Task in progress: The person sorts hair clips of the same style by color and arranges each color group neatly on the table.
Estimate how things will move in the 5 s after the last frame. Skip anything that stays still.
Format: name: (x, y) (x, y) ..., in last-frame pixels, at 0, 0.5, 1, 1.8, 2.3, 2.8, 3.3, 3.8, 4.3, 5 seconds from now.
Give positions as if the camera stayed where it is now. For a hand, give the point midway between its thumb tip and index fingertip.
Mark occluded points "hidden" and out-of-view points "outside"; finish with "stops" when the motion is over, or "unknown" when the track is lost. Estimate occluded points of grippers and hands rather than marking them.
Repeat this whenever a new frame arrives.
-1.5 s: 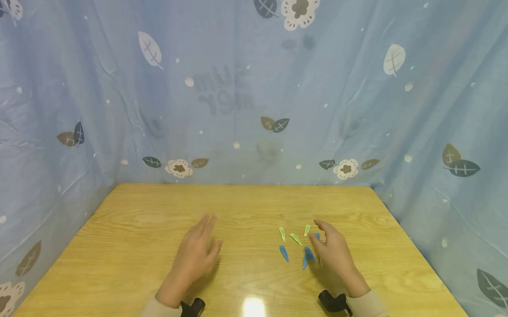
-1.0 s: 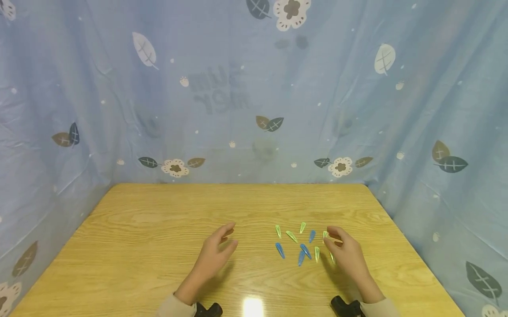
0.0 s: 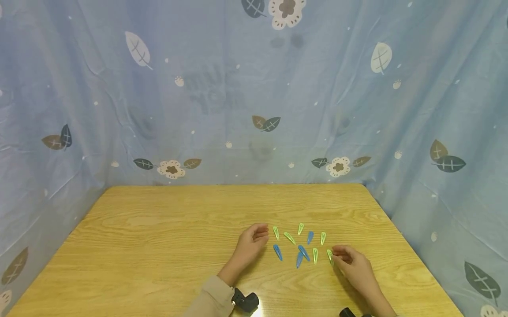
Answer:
light green snap hair clip: (276, 232) (276, 232) (276, 229) (275, 231) (275, 229) (275, 228) (273, 228) (271, 224) (256, 221) (222, 213)
left hand: (269, 232) (276, 230) (278, 231) (279, 233) (277, 233) (275, 232) (274, 231) (272, 226) (257, 222) (223, 214)

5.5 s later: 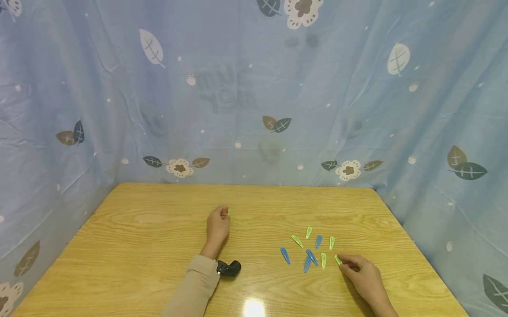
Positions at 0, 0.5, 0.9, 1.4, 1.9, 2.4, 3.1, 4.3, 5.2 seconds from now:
light green snap hair clip: (338, 260) (338, 260) (338, 260) (339, 261) (339, 260) (339, 260) (313, 249) (250, 221) (235, 214)
right hand: (343, 264) (342, 264) (342, 264) (342, 264) (343, 264) (344, 262) (315, 249) (252, 219) (238, 213)

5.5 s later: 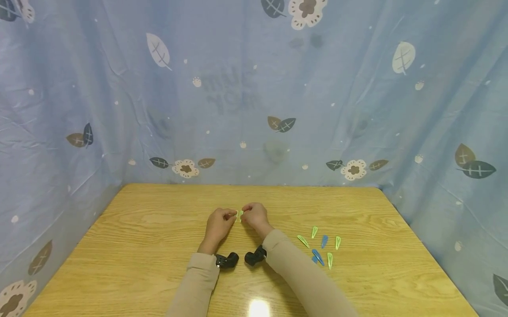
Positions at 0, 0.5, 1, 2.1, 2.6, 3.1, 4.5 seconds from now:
right hand: (242, 215) (243, 216) (244, 217) (301, 220) (330, 226) (342, 235) (342, 239)

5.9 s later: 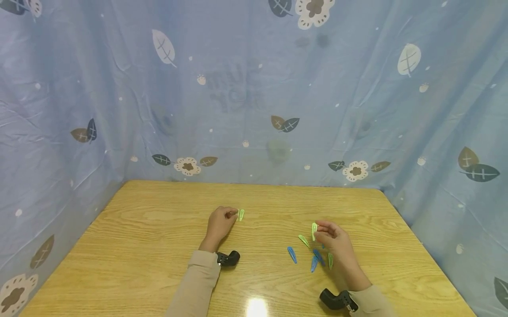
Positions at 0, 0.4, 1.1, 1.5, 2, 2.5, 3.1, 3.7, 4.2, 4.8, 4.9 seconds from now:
light green snap hair clip: (314, 232) (294, 226) (264, 216) (252, 215) (248, 214) stops
right hand: (317, 230) (296, 225) (265, 215) (254, 213) (249, 211) (248, 213) (249, 214) (252, 215) (268, 218) (302, 234) (309, 236)

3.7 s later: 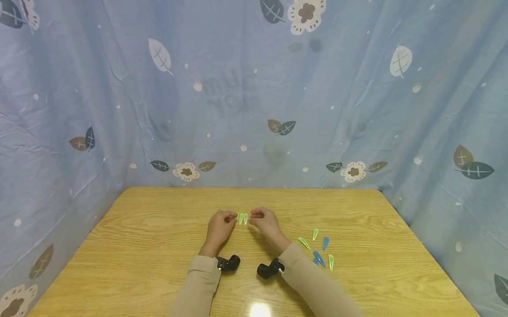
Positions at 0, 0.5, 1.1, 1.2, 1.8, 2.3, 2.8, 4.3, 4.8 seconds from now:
light green snap hair clip: (331, 262) (331, 262) (331, 262) (331, 262) (331, 262) (331, 262) (331, 258) (317, 250) (290, 237)
right hand: (251, 218) (267, 220) (301, 235) (308, 238) (334, 250) (335, 257) (333, 259) (318, 248) (291, 236)

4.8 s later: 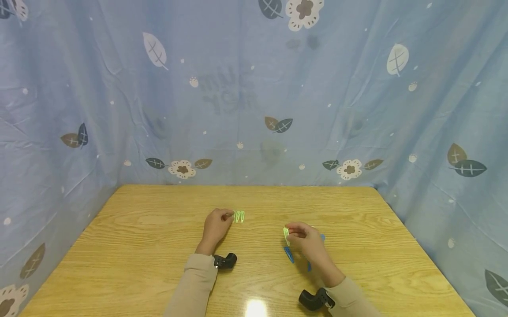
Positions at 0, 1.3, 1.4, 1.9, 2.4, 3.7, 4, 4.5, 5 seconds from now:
light green snap hair clip: (287, 235) (249, 218) stops
right hand: (287, 233) (251, 216) (250, 215) (250, 216) (249, 215) (272, 216) (290, 218) (313, 219) (318, 225)

